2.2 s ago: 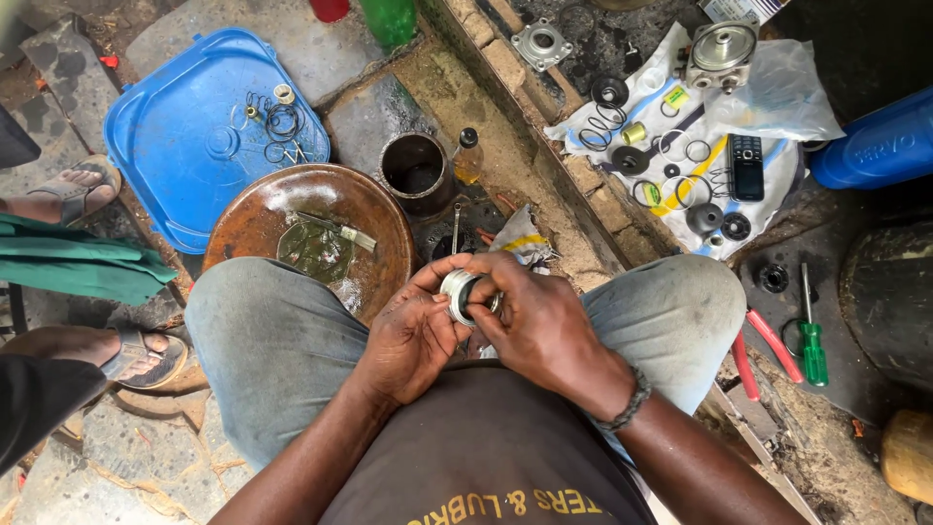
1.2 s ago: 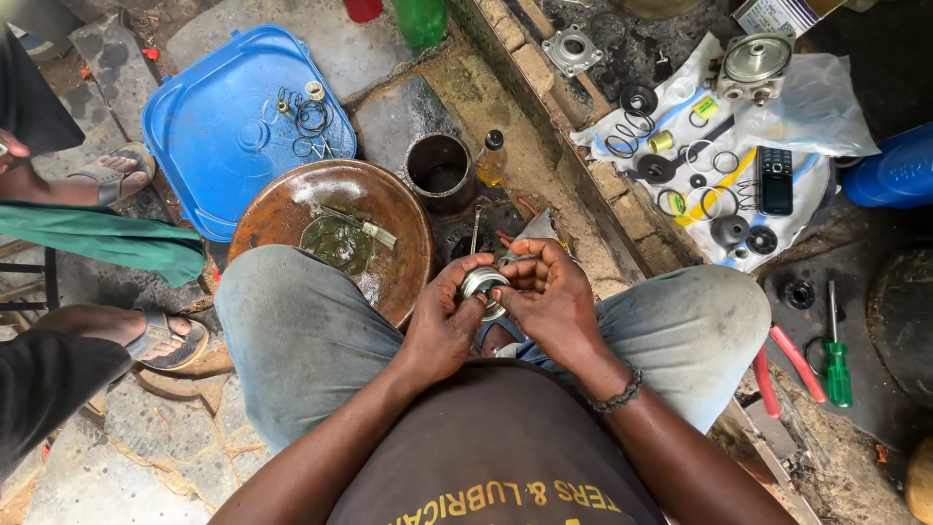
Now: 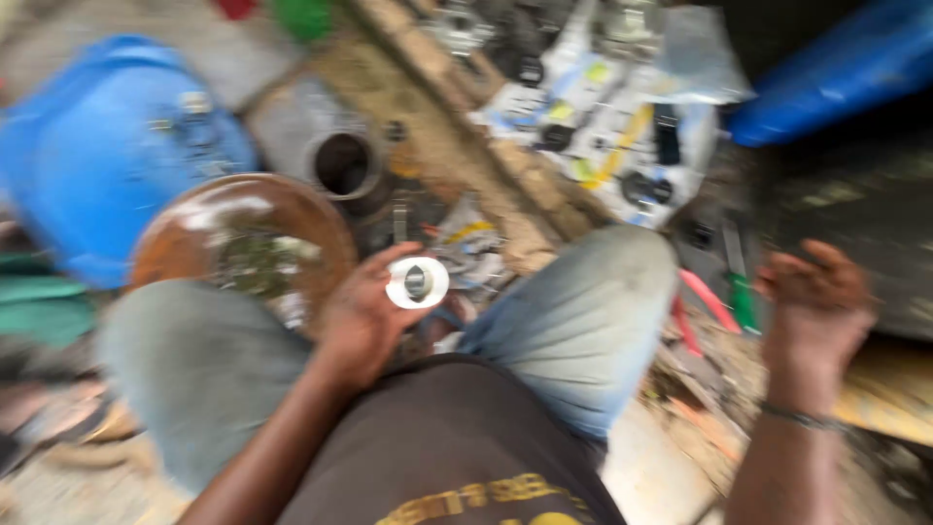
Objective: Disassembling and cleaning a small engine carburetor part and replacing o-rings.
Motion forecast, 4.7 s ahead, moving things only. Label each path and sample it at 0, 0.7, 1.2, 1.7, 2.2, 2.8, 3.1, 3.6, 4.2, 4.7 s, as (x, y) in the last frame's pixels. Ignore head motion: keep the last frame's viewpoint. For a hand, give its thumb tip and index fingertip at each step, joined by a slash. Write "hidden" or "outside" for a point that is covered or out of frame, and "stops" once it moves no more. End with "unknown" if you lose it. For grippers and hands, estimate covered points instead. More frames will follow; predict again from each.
black rubber seal disc: (660, 191) (660, 191) (688, 205) (586, 239) (406, 298) (414, 298) (422, 298) (422, 297) (413, 293) (403, 284)
left hand: (392, 276)/(416, 255) (386, 280)/(408, 255) (398, 283)/(417, 257) (406, 281)/(426, 252) (412, 295)/(428, 254) (425, 303)/(428, 259) (425, 300)/(429, 258) (427, 305)/(430, 260) (425, 286)/(428, 255) (417, 274)/(417, 244)
right hand: (788, 258)/(809, 241) (693, 265)/(732, 221) (671, 225)/(701, 179) (591, 244)/(631, 182) (435, 319)/(432, 239) (433, 329)/(425, 242) (457, 283)/(463, 231) (449, 295)/(447, 254) (442, 279)/(442, 249) (438, 280)/(436, 239)

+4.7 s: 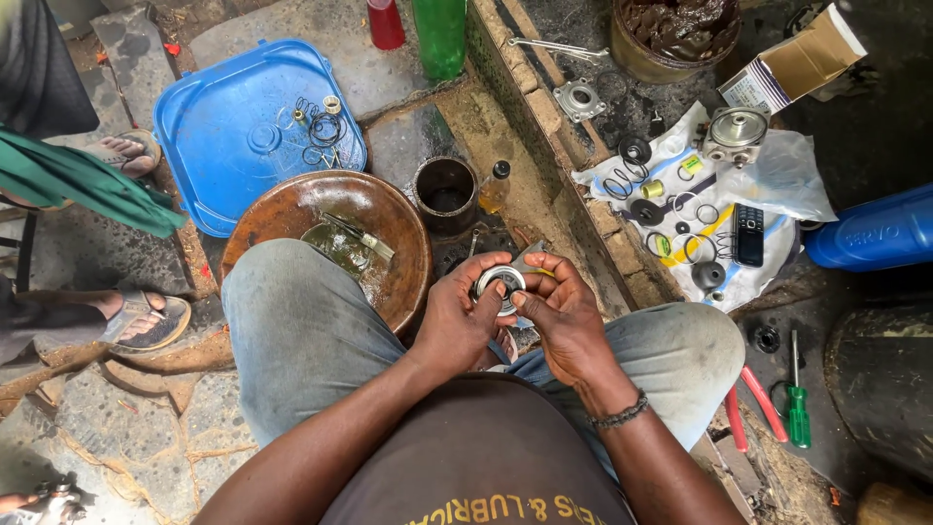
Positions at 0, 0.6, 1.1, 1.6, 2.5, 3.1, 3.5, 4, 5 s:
round silver metal piston: (500, 289) (499, 283) (504, 276) (482, 279) (484, 280) (492, 272) (496, 268) (493, 271) (474, 278)
black rubber seal disc: (501, 287) (501, 283) (492, 280) (484, 278) (487, 278) (500, 271) (507, 270) (502, 273) (491, 277)
left hand: (504, 284)/(509, 258) (505, 285)/(509, 261) (504, 279)/(503, 252) (477, 279)/(480, 265) (481, 277)/(484, 267) (490, 283)/(492, 256) (495, 287)/(491, 251) (482, 278)/(487, 251) (479, 299)/(482, 257)
right hand: (518, 296)/(525, 259) (513, 291)/(520, 260) (519, 287)/(521, 258) (494, 277)/(490, 253) (497, 279)/(489, 264) (512, 276)/(499, 248) (518, 275)/(508, 242) (516, 276)/(513, 242) (488, 314)/(496, 243)

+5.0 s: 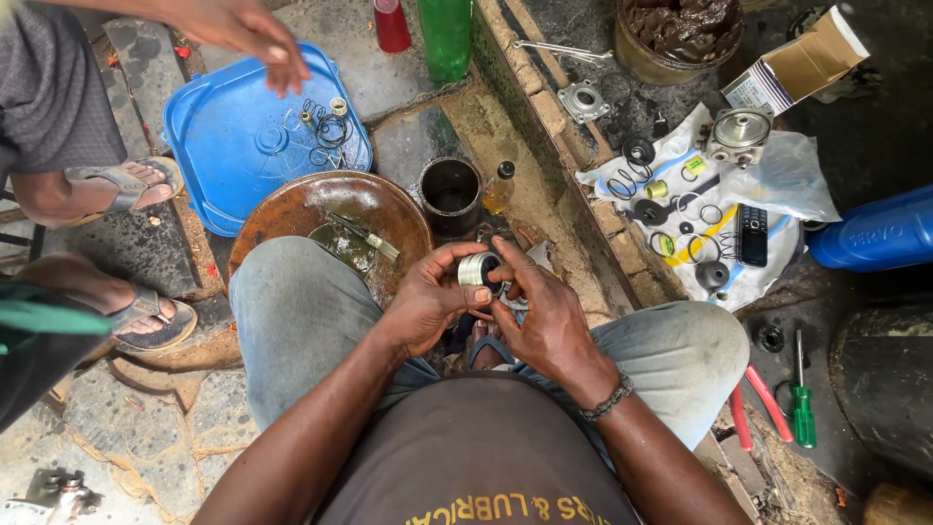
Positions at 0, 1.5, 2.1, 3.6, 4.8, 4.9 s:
right hand: (490, 308)/(499, 236) (489, 307)/(501, 246) (531, 264)/(515, 240) (502, 305)/(501, 269) (529, 287)/(526, 270) (531, 288)/(522, 273)

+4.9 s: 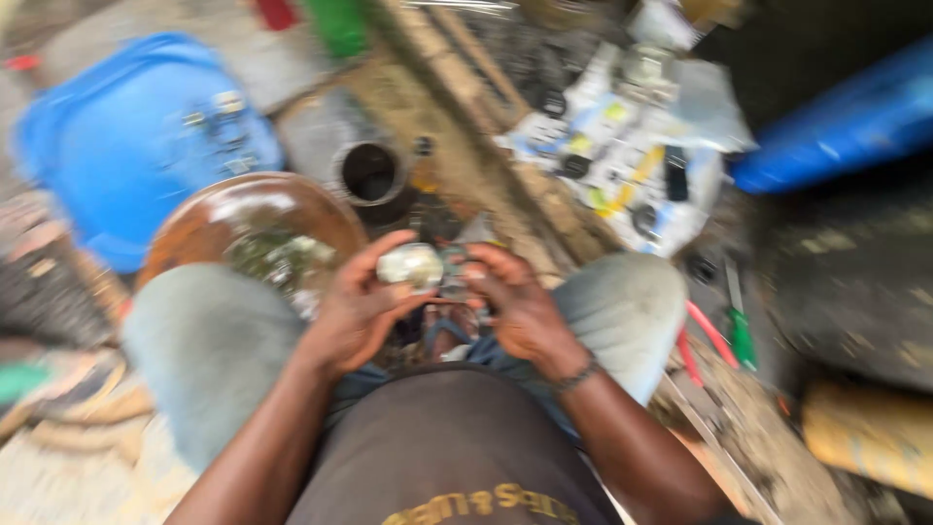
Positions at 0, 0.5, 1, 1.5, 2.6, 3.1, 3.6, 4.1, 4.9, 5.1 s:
round silver metal piston: (410, 268) (413, 273) (410, 276) (410, 278) (410, 280) (412, 279) (411, 274) (416, 287) (418, 293) (420, 283)
dark gray-green washer: (455, 267) (450, 272) (426, 289) (412, 279) (417, 282) (412, 279) (419, 278) (421, 288) (422, 294) (423, 284)
left hand: (402, 290)/(401, 234) (413, 294)/(416, 239) (414, 292)/(419, 244) (403, 282)/(413, 245) (409, 301)/(422, 248) (399, 289)/(413, 245) (404, 286)/(420, 245) (412, 292)/(425, 254) stops
right hand: (463, 278)/(452, 263) (464, 280)/(449, 271) (439, 278)/(432, 269) (432, 285)/(430, 273) (419, 290)/(421, 270) (448, 275)/(442, 270) (432, 283)/(420, 257) (438, 274)/(437, 257) (432, 285)/(431, 276) (469, 250)/(463, 259)

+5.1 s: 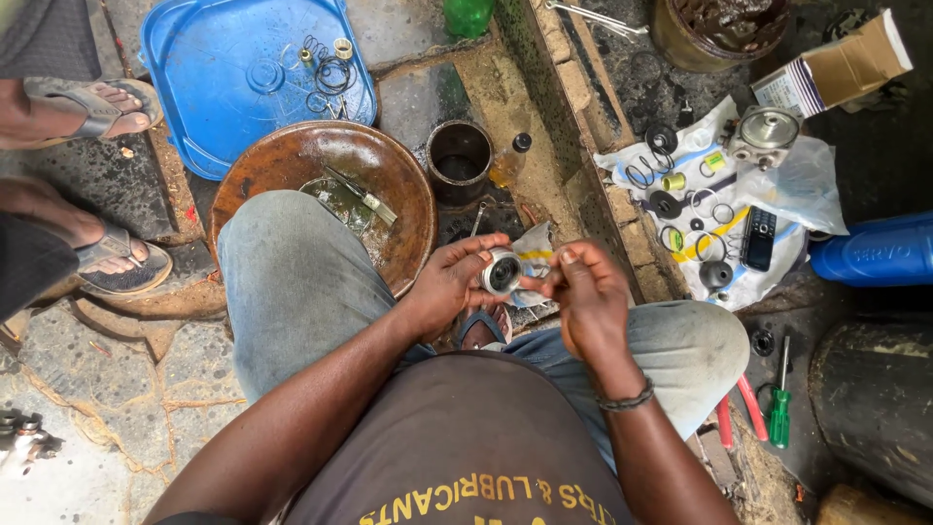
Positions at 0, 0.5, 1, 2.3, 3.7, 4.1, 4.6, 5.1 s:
round silver metal piston: (500, 271) (496, 269) (498, 264) (474, 281) (481, 280) (472, 280) stops
dark gray-green washer: (503, 273) (508, 272) hidden (521, 279) (514, 270) (478, 279) stops
left hand: (489, 259)/(508, 248) (494, 263)/(505, 242) (502, 277)/(507, 247) (470, 253)/(479, 242) (486, 249)/(494, 257) (457, 231)/(492, 254) (457, 232)/(493, 259) (456, 231)/(488, 253)
right hand: (563, 252)/(555, 259) (559, 246)/(542, 255) (566, 235)/(543, 250) (530, 271)/(544, 248) (517, 276)/(520, 264) (484, 288)/(481, 263) (488, 287)/(487, 272) (476, 291)/(475, 271)

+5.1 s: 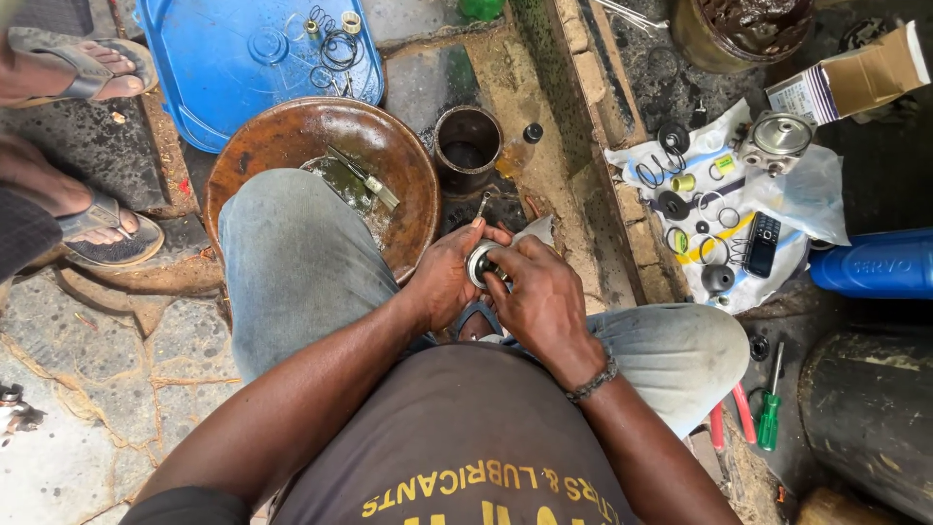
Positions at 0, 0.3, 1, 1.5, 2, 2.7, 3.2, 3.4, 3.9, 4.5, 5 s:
round silver metal piston: (483, 264) (476, 259) (485, 257) (493, 259) (497, 259) (498, 262) (505, 264) (502, 263) (505, 259) (508, 259) (446, 141)
black rubber seal disc: hidden hidden (519, 269) (508, 257) (512, 254) (503, 263) (509, 264) (505, 263) (506, 259) (507, 260) (444, 143)
left hand: (472, 215)/(503, 239) (476, 221)/(498, 239) (475, 217)/(497, 231) (487, 229)/(507, 230) (488, 229)/(508, 231) (495, 249)/(509, 235) (511, 261)/(518, 239) (509, 259)/(517, 235) (510, 260)/(514, 239) (519, 262)/(517, 246) (449, 138)/(456, 128)
right hand: (490, 278)/(491, 257) (482, 268)/(488, 262) (534, 261)/(532, 234) (527, 252)/(537, 225) (533, 250)/(543, 223) (523, 268)/(539, 232) (525, 269)/(525, 249) (521, 269)/(516, 253) (518, 265)/(517, 242) (522, 268)/(532, 234) (585, 192)/(586, 177)

